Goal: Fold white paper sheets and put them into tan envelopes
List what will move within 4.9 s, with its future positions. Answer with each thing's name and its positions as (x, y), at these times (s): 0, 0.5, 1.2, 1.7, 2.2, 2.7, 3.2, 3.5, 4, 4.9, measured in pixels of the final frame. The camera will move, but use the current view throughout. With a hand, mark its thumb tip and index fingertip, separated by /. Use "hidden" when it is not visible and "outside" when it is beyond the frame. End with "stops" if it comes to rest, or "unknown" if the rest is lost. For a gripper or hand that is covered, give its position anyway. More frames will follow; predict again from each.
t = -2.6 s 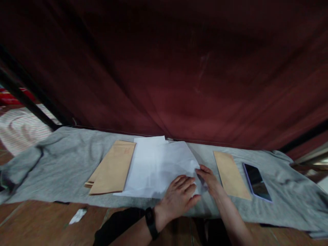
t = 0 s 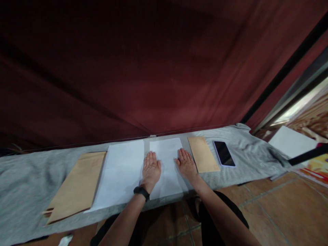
white paper sheet: (168, 165) (168, 165) (170, 167) (166, 168) (169, 149) (172, 171) (175, 180) (170, 155) (167, 165) (168, 169)
left hand: (158, 162)/(154, 154) (168, 176)/(170, 164) (154, 157)/(151, 154) (155, 154)/(152, 156) (154, 150)/(154, 151) (143, 170)/(148, 172) (146, 176)/(152, 175) (145, 156)/(143, 157) (152, 157)/(149, 160) (143, 185)/(159, 174)
right hand: (177, 160)/(179, 151) (170, 168)/(168, 159) (182, 155)/(181, 154) (181, 152)/(180, 153) (185, 146)/(182, 141) (190, 163)/(193, 168) (194, 165)/(189, 165) (198, 148)/(197, 147) (186, 156)/(185, 149) (190, 173)/(179, 166)

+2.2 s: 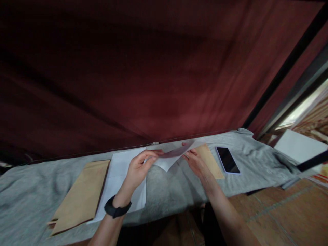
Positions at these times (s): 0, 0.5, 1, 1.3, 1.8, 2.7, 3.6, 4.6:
white paper sheet: (171, 156) (174, 178) (178, 188) (171, 162) (170, 173) (171, 177) (169, 172) (168, 163)
left hand: (155, 157)/(156, 158) (145, 178)/(150, 181) (149, 184)/(154, 183) (147, 163)/(145, 165) (154, 165)/(151, 168) (146, 194)/(161, 183) (155, 186)/(154, 192) (154, 162)/(153, 170)
right hand: (186, 152)/(183, 148) (192, 170)/(195, 175) (195, 172)/(191, 172) (199, 155)/(198, 154) (188, 163)/(187, 156) (193, 181)/(181, 174) (189, 181)/(190, 185) (184, 162)/(186, 164)

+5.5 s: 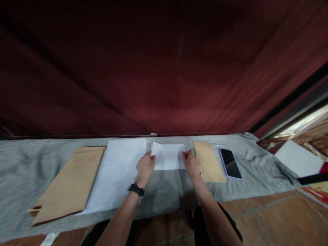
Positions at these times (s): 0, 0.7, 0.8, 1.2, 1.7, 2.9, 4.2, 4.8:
left hand: (153, 157)/(151, 158) (153, 157)/(149, 156) (153, 157)/(150, 154) (168, 160)/(167, 151) (163, 159)/(159, 150) (174, 158)/(173, 149) (161, 155)/(156, 147) (161, 156)/(155, 148)
right hand: (185, 154)/(188, 155) (170, 161)/(171, 152) (170, 161)/(171, 153) (172, 161)/(171, 153) (183, 156)/(187, 149) (177, 152)/(180, 144) (175, 155)/(178, 147) (183, 154)/(183, 155)

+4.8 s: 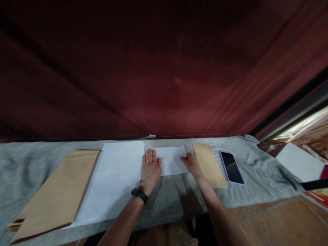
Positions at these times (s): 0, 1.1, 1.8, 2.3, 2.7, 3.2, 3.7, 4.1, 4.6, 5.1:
white paper sheet: (168, 161) (163, 173) (172, 163) (169, 169) (169, 167) (170, 166) stops
left hand: (160, 160)/(154, 152) (173, 168)/(175, 160) (165, 158)/(170, 154) (159, 192)/(168, 181) (159, 175)/(157, 182) (157, 167)/(154, 173) (157, 165)/(156, 168) (157, 162)/(156, 164) (156, 163)/(157, 167) (155, 162)/(156, 164)
right hand: (182, 158)/(183, 159) (170, 193)/(160, 184) (186, 177)/(175, 165) (174, 190)/(168, 188) (184, 177)/(183, 180) (183, 167)/(184, 175) (182, 167)/(184, 171) (182, 163)/(184, 167) (181, 161)/(184, 165) (181, 160)/(185, 162)

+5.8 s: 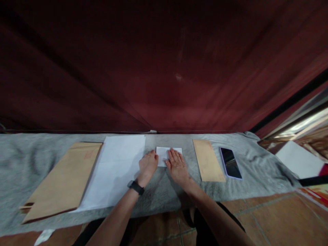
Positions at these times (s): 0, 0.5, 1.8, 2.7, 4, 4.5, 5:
left hand: (156, 156)/(155, 156) (173, 160)/(172, 150) (164, 159)/(161, 149) (167, 161)/(164, 150) (177, 179)/(179, 167) (177, 180)/(177, 167) (165, 167)/(162, 154)
right hand: (167, 162)/(168, 152) (171, 164)/(168, 152) (172, 160)/(172, 151) (179, 156)/(180, 148) (179, 154)/(179, 146) (170, 163)/(167, 154) (178, 157)/(179, 147)

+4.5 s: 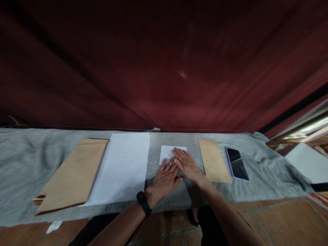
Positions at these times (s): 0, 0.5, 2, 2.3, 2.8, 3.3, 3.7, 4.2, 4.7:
white paper sheet: (174, 155) (174, 156) (176, 151) (174, 159) (174, 162) (175, 162) (175, 163) stops
left hand: (182, 179)/(182, 166) (170, 165)/(166, 152) (168, 157)/(166, 155) (160, 157)/(164, 153) (174, 166)/(175, 156) (177, 169)/(175, 157) (173, 167)/(171, 155) (170, 168)/(170, 154) (170, 166)/(167, 153)
right hand: (175, 162)/(172, 152) (183, 155)/(184, 146) (185, 152)/(183, 151) (185, 159)/(185, 160) (186, 163)/(188, 166) (186, 163)/(188, 166) (188, 159)/(187, 159) (172, 168)/(170, 157) (176, 165)/(175, 154)

